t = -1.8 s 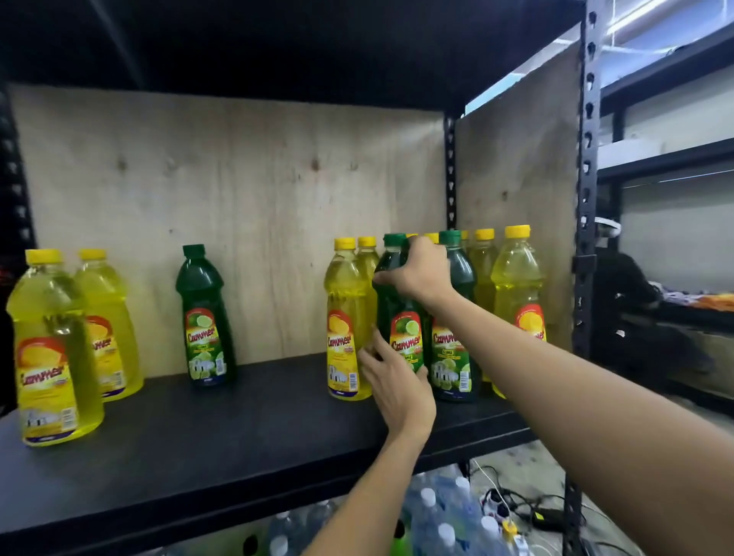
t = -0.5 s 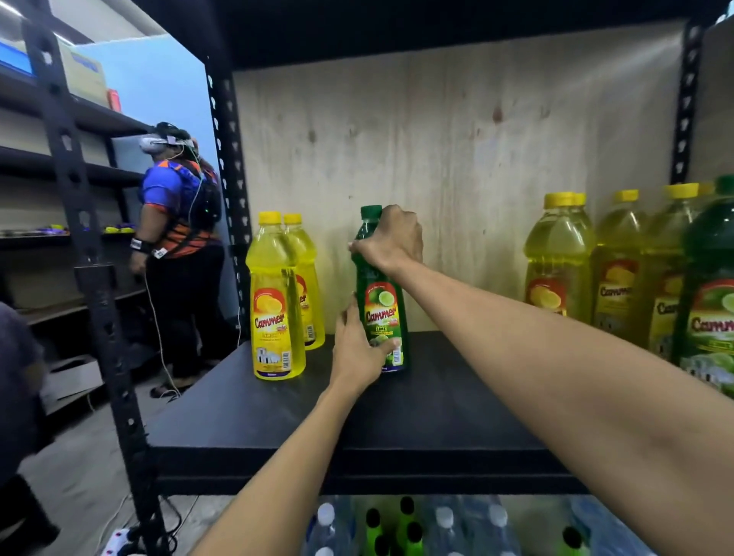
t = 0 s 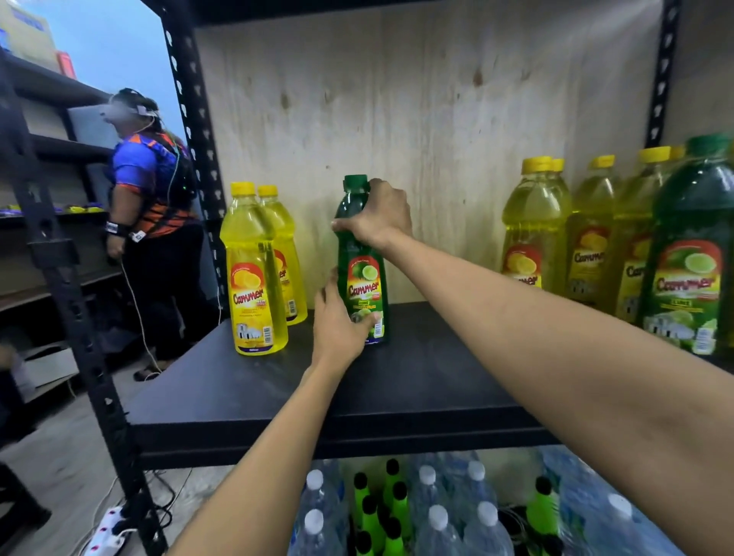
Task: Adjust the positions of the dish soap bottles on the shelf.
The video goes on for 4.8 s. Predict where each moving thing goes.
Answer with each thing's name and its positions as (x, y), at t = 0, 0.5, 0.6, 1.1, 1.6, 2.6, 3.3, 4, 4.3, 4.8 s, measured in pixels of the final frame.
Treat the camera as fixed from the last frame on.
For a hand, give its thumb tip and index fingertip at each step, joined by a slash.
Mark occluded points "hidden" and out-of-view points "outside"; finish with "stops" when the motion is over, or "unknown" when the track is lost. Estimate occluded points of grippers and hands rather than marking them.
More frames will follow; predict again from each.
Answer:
green dish soap bottle: (361, 263) (377, 264) stops
green dish soap bottle: (693, 258) (683, 260) (672, 257) (673, 251) (470, 253) (362, 280) stops
yellow dish soap bottle: (532, 238) (532, 238) (532, 238) (532, 238) (532, 238) (532, 238) (537, 258) (354, 284) (240, 289) (227, 294)
left hand: (377, 317)/(331, 270) (678, 331)/(627, 281) (728, 340)/(645, 287) outside/(647, 297) (520, 342)/(438, 305) (415, 352)/(349, 301) (570, 318)/(503, 280) (406, 384)/(302, 326) (289, 359)/(205, 320) (268, 357)/(188, 323)
right hand: (326, 223)/(362, 199) (672, 203)/(733, 144) (687, 211)/outside (696, 226)/outside (467, 227)/(492, 170) (382, 250)/(408, 192) (522, 230)/(561, 179) (328, 253)/(371, 162) (213, 256)/(242, 186) (194, 267)/(235, 198)

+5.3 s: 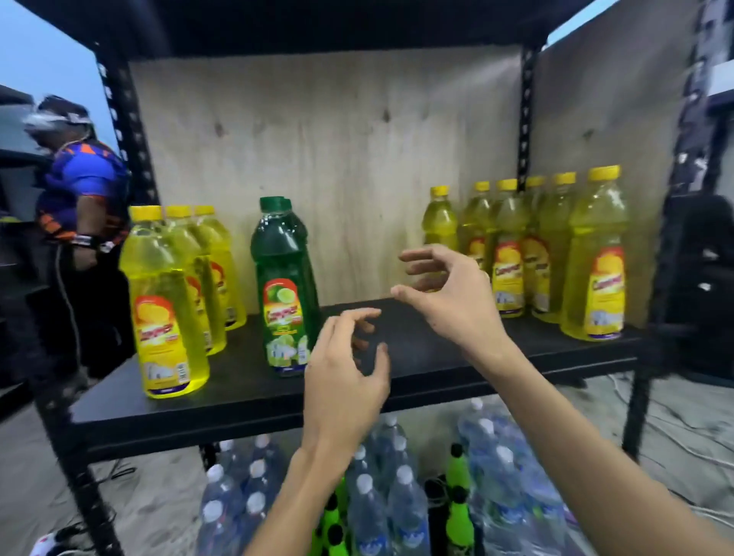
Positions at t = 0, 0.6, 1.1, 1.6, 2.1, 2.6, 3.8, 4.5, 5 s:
yellow dish soap bottle: (598, 256) (611, 255) (600, 252) (413, 249) (377, 245) (373, 252) (366, 252) stops
yellow dish soap bottle: (440, 241) (440, 241) (440, 241) (440, 241) (440, 241) (440, 241) (443, 252) (392, 264) (389, 264)
left hand: (383, 346)/(380, 312) (619, 304)/(549, 283) (610, 311)/(559, 283) (430, 302)/(397, 277) (387, 287)/(367, 264) (384, 291)/(363, 268) (456, 300)/(428, 277) (415, 313)/(379, 288) (410, 314)/(370, 291)
right hand: (390, 290)/(399, 260) (576, 230)/(624, 186) (568, 230)/(611, 183) (383, 228)/(421, 182) (355, 228)/(383, 194) (355, 238)/(381, 204) (425, 230)/(453, 199) (369, 240)/(396, 205) (370, 225)/(394, 197)

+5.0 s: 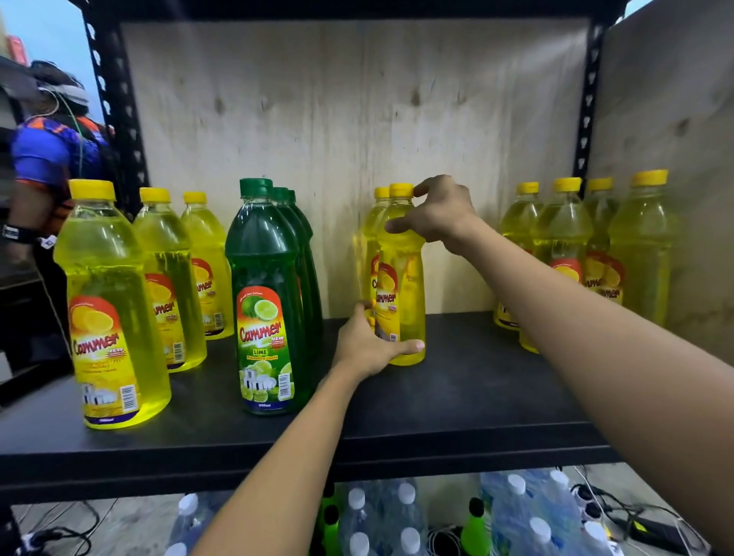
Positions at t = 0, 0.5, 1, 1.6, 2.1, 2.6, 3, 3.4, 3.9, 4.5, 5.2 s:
yellow dish soap bottle: (561, 264) (561, 264) (561, 264) (559, 271) (550, 274) (454, 295) (418, 300) (411, 297) stops
yellow dish soap bottle: (639, 261) (639, 261) (639, 261) (639, 261) (639, 261) (639, 261) (639, 261) (639, 261) (645, 275) (566, 271) (481, 254)
left hand: (424, 343)/(376, 307) (418, 349)/(372, 315) (425, 341)/(376, 284) (575, 336)/(529, 306) (563, 344)/(523, 315) (474, 375)/(436, 339) (440, 387)/(411, 348) (477, 371)/(465, 310) (666, 346)/(589, 306) (579, 340)/(531, 306) (489, 308)/(450, 281)
right hand: (380, 225)/(413, 194) (411, 229)/(403, 212) (438, 233)/(443, 204) (536, 241)/(574, 202) (540, 240)/(564, 222) (428, 249)/(469, 212) (391, 255)/(435, 202) (508, 251)/(540, 199) (609, 232)/(676, 191) (556, 244)/(592, 191) (470, 237)/(493, 203)

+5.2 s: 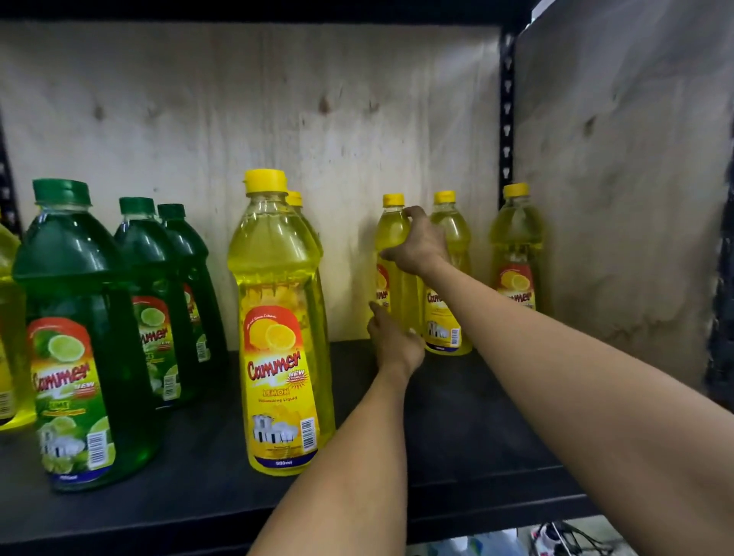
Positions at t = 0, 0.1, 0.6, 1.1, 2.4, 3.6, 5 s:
yellow dish soap bottle: (447, 275) (447, 275) (447, 275) (447, 275) (447, 275) (447, 275) (480, 280)
yellow dish soap bottle: (517, 261) (517, 261) (517, 261) (517, 261) (520, 273) (414, 287) (407, 288)
left hand: (412, 331)/(370, 301) (412, 332)/(371, 302) (404, 327)/(374, 313) (407, 330)/(379, 321) (524, 331)/(491, 314) (427, 359)/(382, 334) (467, 332)/(452, 289)
right hand: (381, 252)/(407, 214) (372, 245)/(404, 217) (392, 240)/(403, 227) (411, 242)/(407, 219) (500, 267)/(529, 247) (409, 282)/(414, 264) (464, 306)/(484, 278)

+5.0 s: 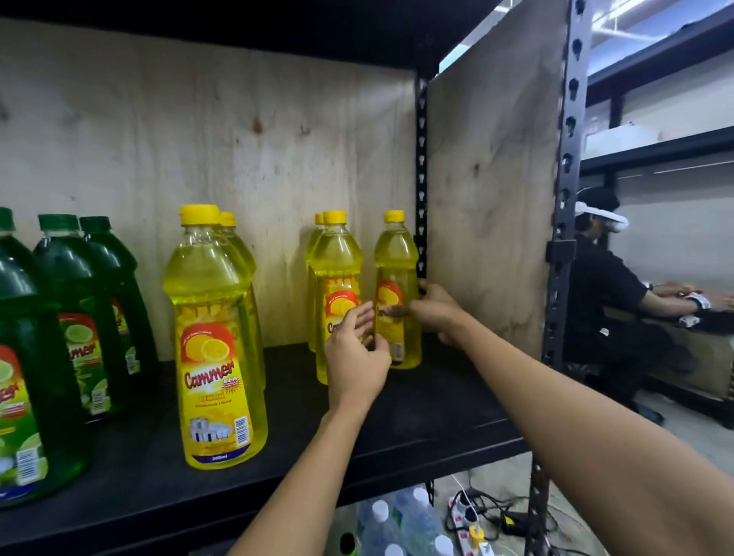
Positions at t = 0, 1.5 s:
yellow dish soap bottle: (396, 290) (362, 317)
left hand: (382, 335)/(370, 299) (398, 416)/(349, 370)
right hand: (381, 313)/(400, 288) (362, 273)/(372, 242)

